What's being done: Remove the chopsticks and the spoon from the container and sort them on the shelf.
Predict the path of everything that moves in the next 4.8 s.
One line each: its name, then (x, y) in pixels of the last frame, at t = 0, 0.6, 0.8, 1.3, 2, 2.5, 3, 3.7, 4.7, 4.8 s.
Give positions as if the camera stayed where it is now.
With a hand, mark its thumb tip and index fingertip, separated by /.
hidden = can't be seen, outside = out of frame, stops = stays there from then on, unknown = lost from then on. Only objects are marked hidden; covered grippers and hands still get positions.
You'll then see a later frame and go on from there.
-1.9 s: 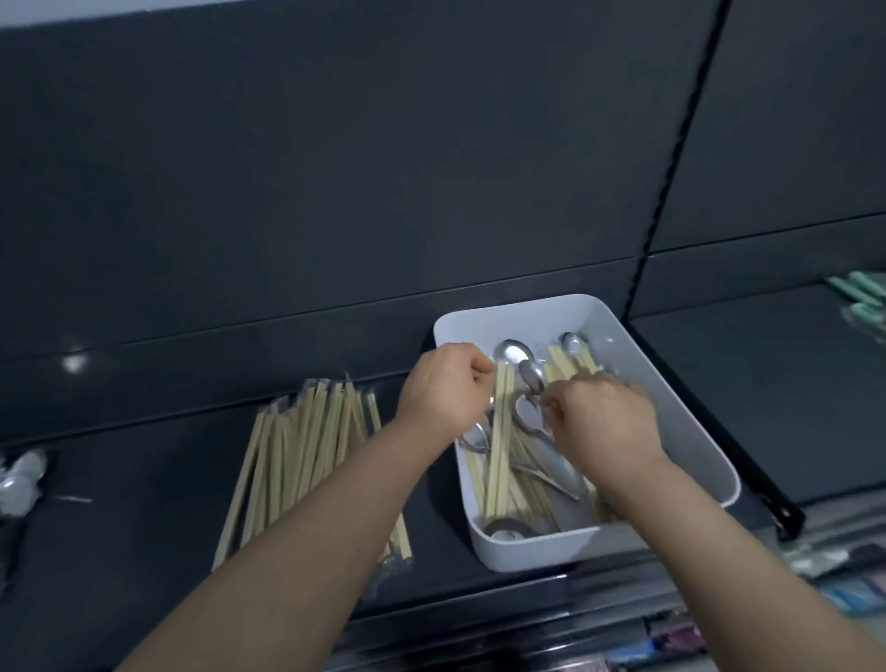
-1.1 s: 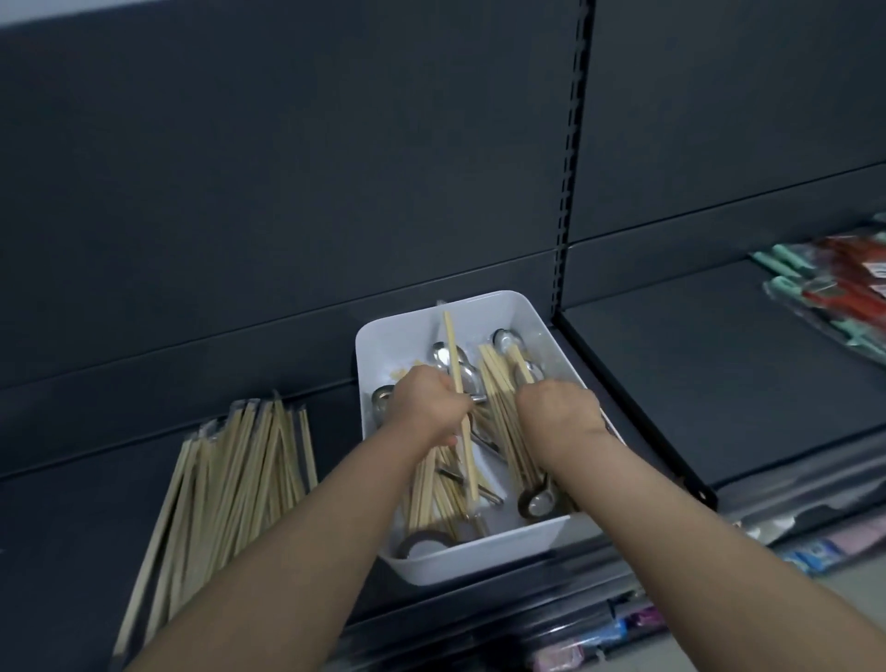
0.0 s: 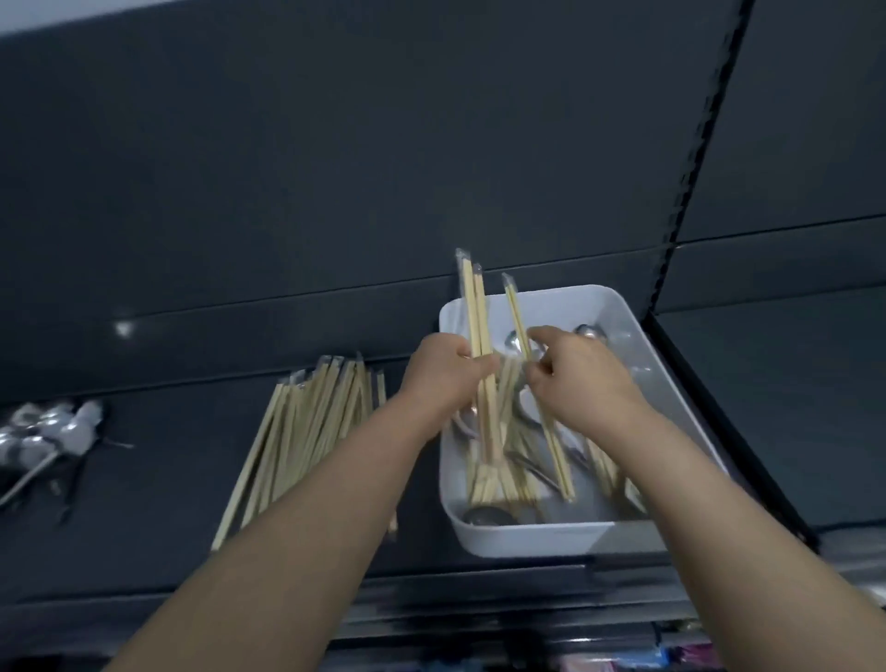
wrapped wooden chopsticks bunch: (480, 363) (293, 457) (314, 461) hidden hidden hidden hidden hidden hidden hidden
wrapped wooden chopsticks: (537, 385) (359, 447) (361, 451) hidden hidden hidden hidden hidden hidden hidden
wrapped wooden chopsticks bunch: (501, 423) (501, 423) (501, 423) (501, 423) (518, 416) (538, 368) (453, 329) (276, 456) hidden hidden
wrapped wooden chopsticks bunch: hidden hidden hidden (593, 403) (593, 403) (593, 408) (538, 321) (347, 421) (355, 414) (355, 414)
left hand: (494, 358)/(465, 368) (284, 426)/(286, 422) (331, 389)/(345, 384) (519, 381)/(527, 393) (507, 430)/(506, 424) (535, 371)/(521, 389) (457, 328)/(455, 348) (283, 413)/(280, 422) (526, 446)/(512, 434) (504, 430)/(503, 421)
right hand: (526, 352)/(521, 321) (357, 409)/(352, 409) (389, 411)/(370, 407) (612, 423)/(579, 406) (601, 426)/(586, 416) (609, 432)/(608, 406) (556, 340)/(544, 341) (328, 422)/(346, 418) (628, 430)/(604, 424) (620, 427)/(595, 423)

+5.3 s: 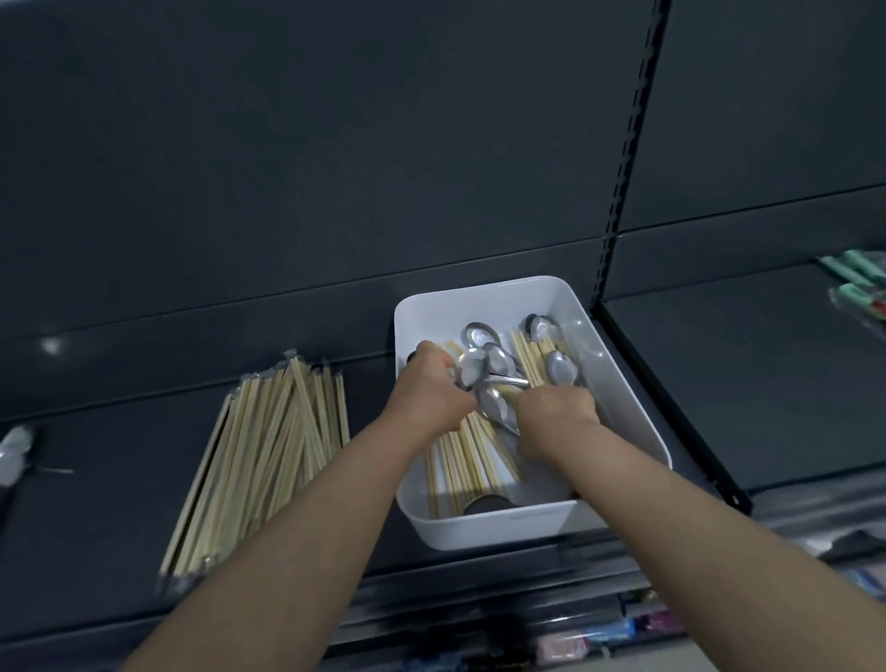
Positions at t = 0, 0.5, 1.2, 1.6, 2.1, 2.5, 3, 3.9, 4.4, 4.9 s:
metal spoon: (464, 371) (472, 377) (125, 433) outside outside outside hidden hidden hidden hidden
metal spoon: (501, 414) (498, 424) (169, 443) (30, 499) (5, 493) stops
metal spoon: (457, 374) (457, 374) (457, 374) (457, 374) (457, 374) (457, 374) (457, 374) (457, 374) (472, 354) (464, 333)
metal spoon: (574, 482) (574, 482) (574, 482) (574, 482) (574, 482) (574, 482) (574, 482) (574, 482) (574, 482) (525, 405)
left hand: (463, 396)/(454, 365) (430, 391)/(447, 390) (73, 471)/(98, 482) outside outside (153, 435)/(176, 438) (504, 414)/(503, 421) (483, 385)/(494, 376) (464, 385)/(470, 369) (436, 344)/(461, 318)
right hand: (529, 427)/(525, 406) (513, 443)/(515, 435) (153, 459)/(171, 463) (15, 513)/(33, 523) (1, 496)/(8, 501) (204, 440)/(206, 431) (573, 386)/(551, 378) (595, 404)/(563, 394) (597, 412)/(562, 408) (531, 410)/(532, 402)

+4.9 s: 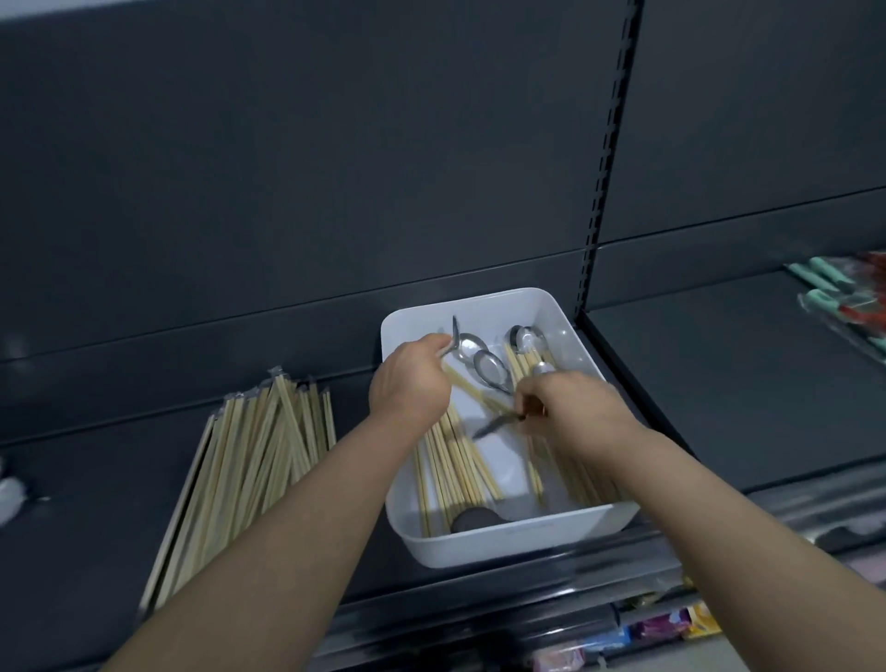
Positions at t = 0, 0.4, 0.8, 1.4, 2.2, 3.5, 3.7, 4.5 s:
metal spoon: (451, 346) (320, 355) outside outside outside hidden hidden hidden
metal spoon: (515, 417) (374, 384) outside outside outside hidden hidden hidden
left hand: (424, 359)/(448, 332) (298, 383)/(315, 357) outside outside outside (464, 420)/(479, 399) (482, 420)/(489, 410) (466, 498)/(465, 499)
right hand: (520, 422)/(521, 413) (372, 386)/(383, 377) (4, 547)/(22, 537) outside outside (567, 453)/(548, 449) (582, 434)/(564, 423) (562, 409)/(555, 374)

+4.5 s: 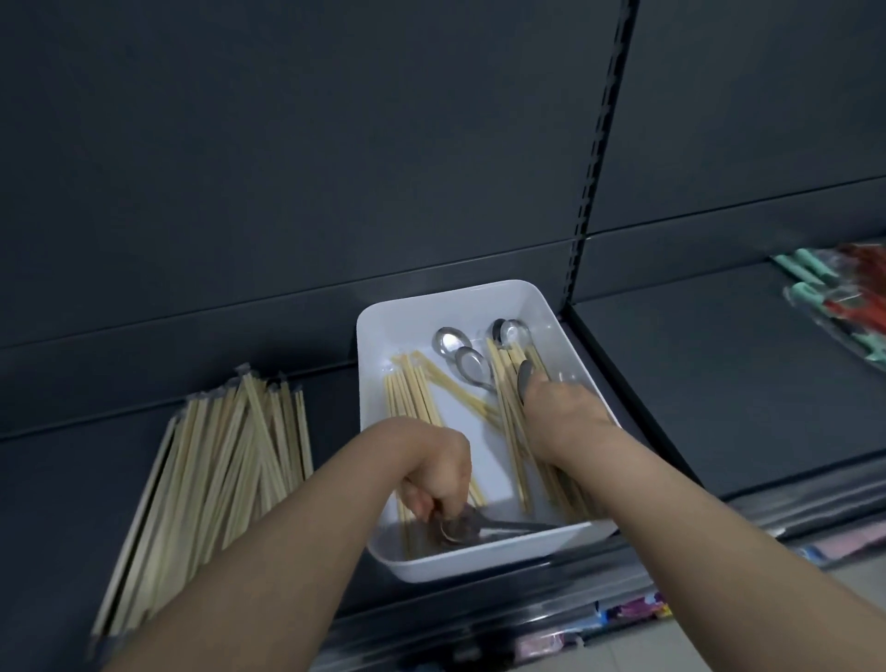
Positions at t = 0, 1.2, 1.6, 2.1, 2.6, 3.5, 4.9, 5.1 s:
metal spoon: (478, 527) (444, 392) (389, 356) outside outside outside hidden hidden
metal spoon: (527, 384) (503, 390) (453, 356) (122, 483) outside outside stops
metal spoon: hidden (466, 426) (466, 426) (466, 426) (466, 426) (466, 426) (447, 403) (430, 350)
metal spoon: hidden hidden hidden (480, 401) (480, 401) (480, 401) (491, 384) (491, 327)
left hand: (447, 507)/(446, 506) (436, 405)/(436, 413) (374, 377)/(386, 378) outside/(22, 571) outside (79, 442)/(110, 432) (445, 401)/(436, 411) (414, 360)/(407, 343)
right hand: (548, 412)/(540, 373) (539, 410)/(515, 383) (479, 367)/(459, 344) (152, 484)/(132, 475) outside (163, 444)/(169, 435) (511, 423)/(519, 417) (487, 371)/(495, 377)

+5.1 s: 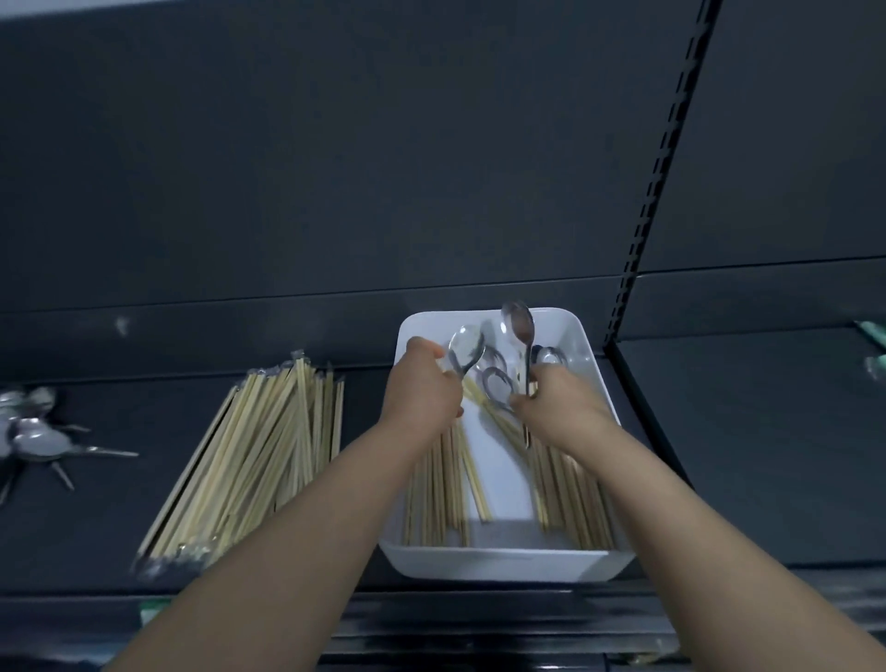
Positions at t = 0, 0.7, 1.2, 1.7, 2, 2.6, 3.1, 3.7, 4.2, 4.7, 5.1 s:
metal spoon: (461, 360) (38, 422) outside outside hidden hidden hidden hidden hidden hidden hidden
metal spoon: (525, 349) (143, 406) (55, 444) stops
wrapped wooden chopsticks bunch: (443, 471) hidden hidden hidden hidden (461, 465) (472, 396) (247, 439) (241, 449) stops
wrapped wooden chopsticks bunch: hidden hidden hidden hidden (547, 442) (547, 442) (549, 433) (299, 413) (287, 464) hidden hidden
left hand: (445, 367)/(441, 351) (36, 443)/(61, 431) outside (64, 400)/(90, 398) (254, 367)/(272, 368) (480, 437)/(459, 429) (456, 399)/(461, 406) (253, 420)/(264, 425) (253, 397)/(278, 399) (471, 409)/(477, 423) (533, 433)/(498, 419)
right hand: (511, 389)/(520, 396) (109, 415)/(123, 398) outside/(7, 436) (120, 409)/(126, 407) (310, 407)/(301, 409) (543, 448)/(516, 442) (544, 453)/(548, 433) (307, 431)/(308, 426) (315, 427)/(309, 421) (567, 438)/(538, 424) (569, 454)/(537, 445)

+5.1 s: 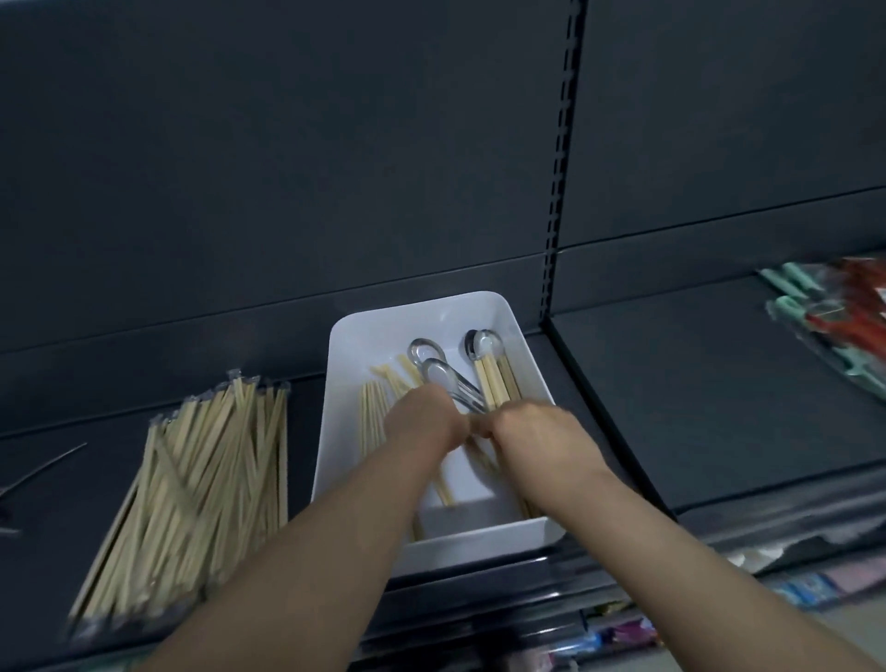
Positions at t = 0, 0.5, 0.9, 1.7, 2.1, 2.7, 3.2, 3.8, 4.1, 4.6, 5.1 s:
wrapped wooden chopsticks bunch: (426, 450) (434, 445) (417, 411) (244, 419) (172, 494) (191, 465) hidden hidden hidden hidden hidden
wrapped wooden chopsticks: (498, 409) (500, 420) (502, 411) (302, 404) (242, 474) (256, 461) stops
wrapped wooden chopsticks: hidden hidden (396, 481) (396, 481) (396, 481) (396, 481) (382, 464) (416, 465) (416, 464) (371, 418) (398, 421)
left hand: (477, 416)/(444, 408) (445, 432)/(410, 412) (415, 406)/(410, 410) (257, 404)/(249, 418) (176, 456)/(179, 462) (379, 407)/(384, 420) (412, 432)/(386, 406) (405, 434)/(398, 424) (413, 451)/(411, 448) (373, 418)/(368, 422) (393, 444)/(392, 438)
right hand: (507, 432)/(478, 428) (509, 419)/(491, 412) (506, 419)/(499, 404) (295, 397)/(295, 382) (239, 467)/(239, 471) (485, 414)/(467, 412) (487, 413)/(470, 405) (481, 428)/(473, 422) (495, 418)/(487, 421) (460, 451)/(457, 429) (495, 425)/(478, 427)

